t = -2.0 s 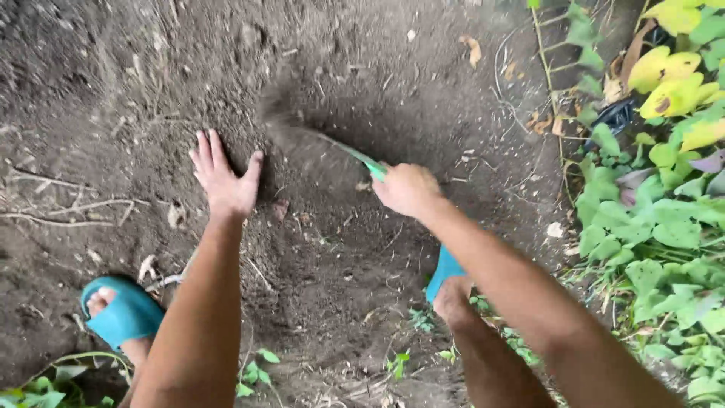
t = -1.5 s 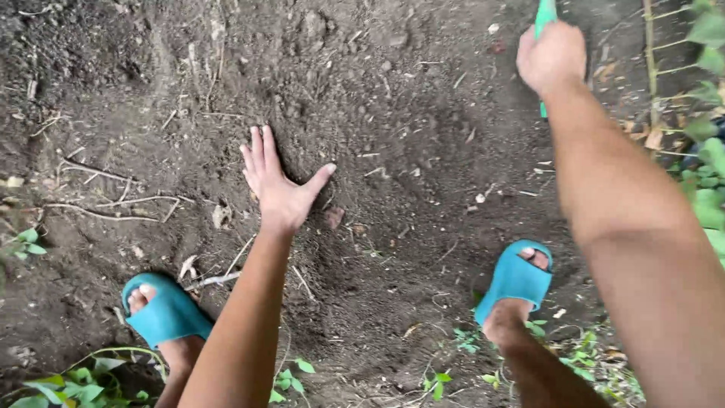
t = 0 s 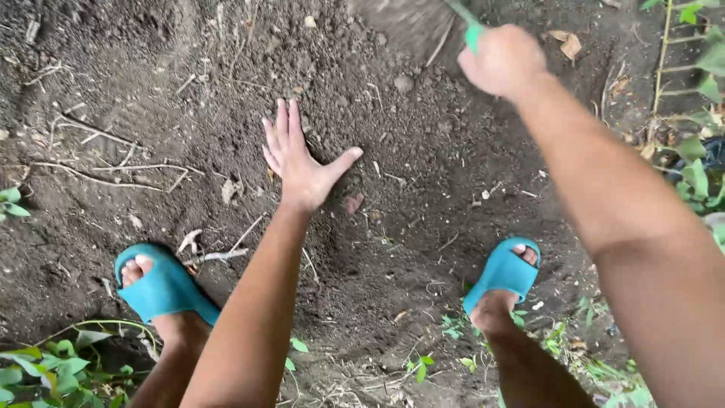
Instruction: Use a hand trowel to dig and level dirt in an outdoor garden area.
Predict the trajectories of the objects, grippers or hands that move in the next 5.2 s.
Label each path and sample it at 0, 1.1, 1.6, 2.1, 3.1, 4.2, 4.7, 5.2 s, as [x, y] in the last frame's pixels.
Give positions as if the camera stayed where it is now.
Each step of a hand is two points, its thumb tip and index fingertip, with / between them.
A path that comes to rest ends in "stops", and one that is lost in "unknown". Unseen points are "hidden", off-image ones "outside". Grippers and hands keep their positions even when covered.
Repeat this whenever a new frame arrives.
green hand trowel: [468, 25] [444, 162] [571, 172] [471, 181] [480, 147] [417, 266] outside outside
left hand: [361, 156]/[286, 100] [305, 125]/[258, 101] [317, 137]/[264, 115] [322, 139]/[266, 113] [319, 135]/[267, 109] [310, 343]/[305, 305] outside outside
right hand: [470, 53]/[480, 52] [437, 185]/[449, 194] [554, 189]/[559, 201] [455, 193]/[461, 209] [466, 158]/[472, 173] [403, 310]/[425, 313] outside outside

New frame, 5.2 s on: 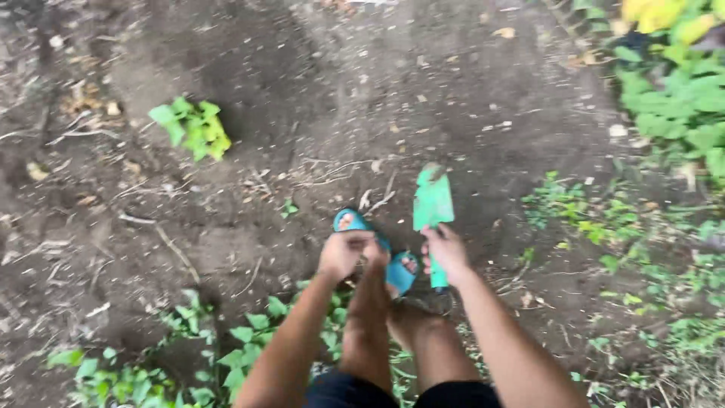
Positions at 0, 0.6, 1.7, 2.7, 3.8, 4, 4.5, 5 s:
green hand trowel: [434, 213] [487, 268] [320, 239] [434, 287] [394, 214] [387, 203] [370, 246] [366, 217]
left hand: [360, 245]/[370, 236] [406, 273]/[407, 266] [274, 224]/[291, 226] [405, 233]/[405, 224] [403, 130]/[402, 128] [412, 150]/[413, 149] [406, 186]/[407, 187] [445, 126]/[448, 129]
right hand: [423, 229]/[424, 233] [478, 285]/[481, 286] [307, 251]/[309, 253] [425, 292]/[421, 289] [390, 210]/[377, 204] [384, 199]/[373, 204] [366, 236]/[358, 241] [357, 205]/[349, 220]

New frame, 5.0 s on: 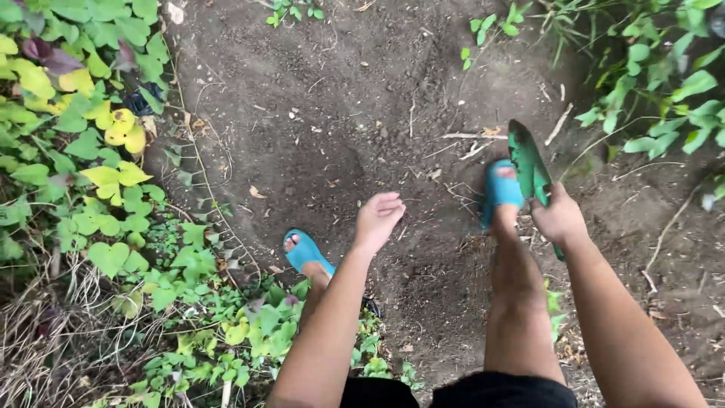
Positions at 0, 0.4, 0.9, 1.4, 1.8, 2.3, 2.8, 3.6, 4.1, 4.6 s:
green hand trowel: [532, 176] [508, 104] [485, 127] [432, 147] [490, 103] [431, 148] [453, 110] [504, 116] [526, 113] [525, 52]
long pale stick: [476, 136] [476, 136] [475, 138] [449, 132] [449, 132] [449, 132] [441, 164] [537, 78] stops
left hand: [403, 208]/[397, 196] [421, 168]/[416, 159] [413, 166]/[409, 159] [412, 146]/[399, 141] [405, 139]/[392, 127] [412, 126]/[397, 111] [401, 137]/[395, 115] [431, 71]/[434, 75] [520, 91]/[526, 88] [481, 119]/[487, 115]
right hand: [533, 201]/[549, 186] [508, 121]/[522, 114] [477, 138]/[484, 141] [444, 165]/[451, 166] [482, 115]/[490, 118] [437, 166]/[443, 163] [444, 132]/[450, 133] [504, 127]/[509, 143] [514, 117]/[506, 135] [497, 71]/[500, 72]

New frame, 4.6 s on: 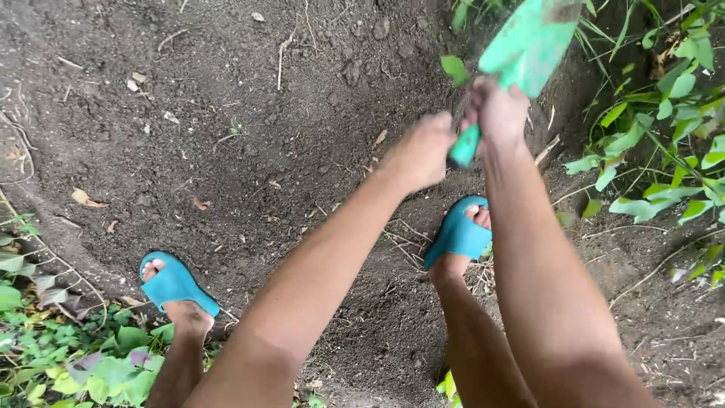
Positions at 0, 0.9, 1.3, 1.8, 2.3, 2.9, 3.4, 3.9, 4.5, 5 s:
green hand trowel: [521, 59] [490, 55] [362, 124] [381, 127] [326, 189] [455, 191] [377, 208] [358, 188] [406, 174] [338, 195]
left hand: [434, 155]/[444, 149] [357, 190]/[362, 172] [335, 164]/[331, 139] [232, 173]/[188, 145] [241, 172]/[205, 155] [242, 166]/[200, 149] [241, 169]/[200, 153] [240, 165]/[201, 150] [237, 166]/[200, 151] [229, 165]/[202, 151]
right hand: [472, 80]/[475, 85] [479, 70]/[488, 88] [369, 153]/[387, 150] [366, 138]/[378, 141] [332, 217]/[343, 200] [437, 198]/[442, 211] [363, 219]/[367, 235] [359, 218]/[375, 224] [391, 190]/[398, 204] [329, 212]/[345, 215]

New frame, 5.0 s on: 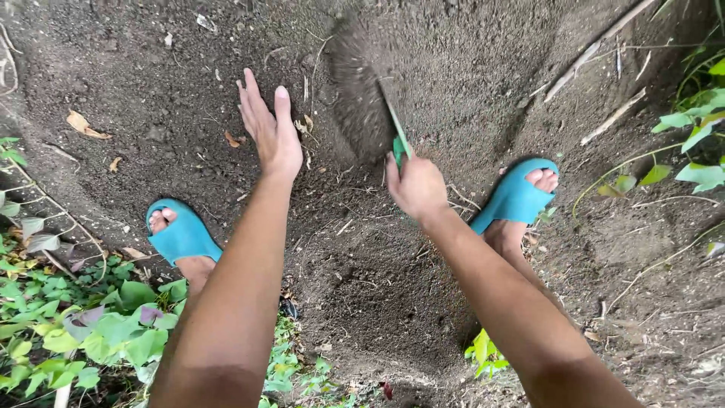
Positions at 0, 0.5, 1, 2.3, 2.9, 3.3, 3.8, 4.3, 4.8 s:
green hand trowel: [400, 138] [534, 70] [415, 115] [393, 78] [440, 189] [391, 194] [386, 217] [395, 238] [380, 245]
left hand: [282, 88]/[244, 69] [288, 133]/[264, 105] [309, 186]/[298, 169] [315, 138]/[267, 87] [326, 135]/[285, 80] [313, 131]/[275, 80] [255, 204]/[239, 143] [254, 216]/[243, 174] [281, 122]/[270, 48]
right hand: [390, 157]/[404, 163] [510, 94]/[515, 108] [397, 132]/[406, 148] [414, 115]/[421, 97] [420, 198]/[423, 208] [370, 194]/[374, 214] [361, 231]/[369, 243] [383, 258]/[385, 258] [366, 247]/[362, 254]

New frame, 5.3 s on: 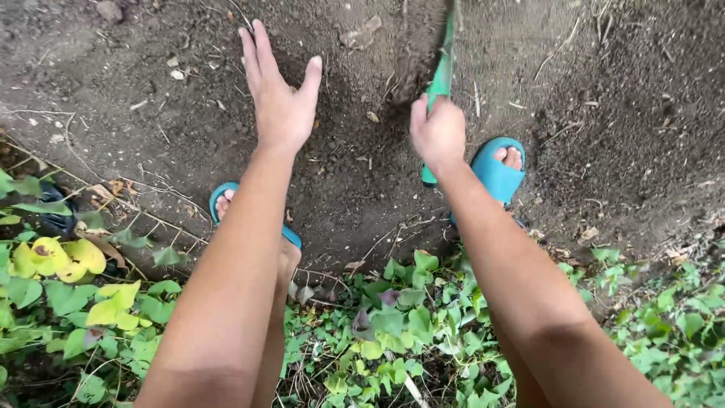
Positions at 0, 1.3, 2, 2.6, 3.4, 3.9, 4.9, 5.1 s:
green hand trowel: [441, 82] [550, 52] [455, 9] outside outside outside outside outside
left hand: [319, 61]/[253, 19] [347, 11]/outside [328, 0]/outside [331, 5]/outside [329, 5]/outside [332, 9]/outside [333, 1]/outside [320, 6]/outside
right hand: [422, 96]/[428, 116] [525, 69]/[529, 90] [459, 48]/[477, 56] outside outside outside [467, 7]/[479, 23] [442, 8]/[457, 21]

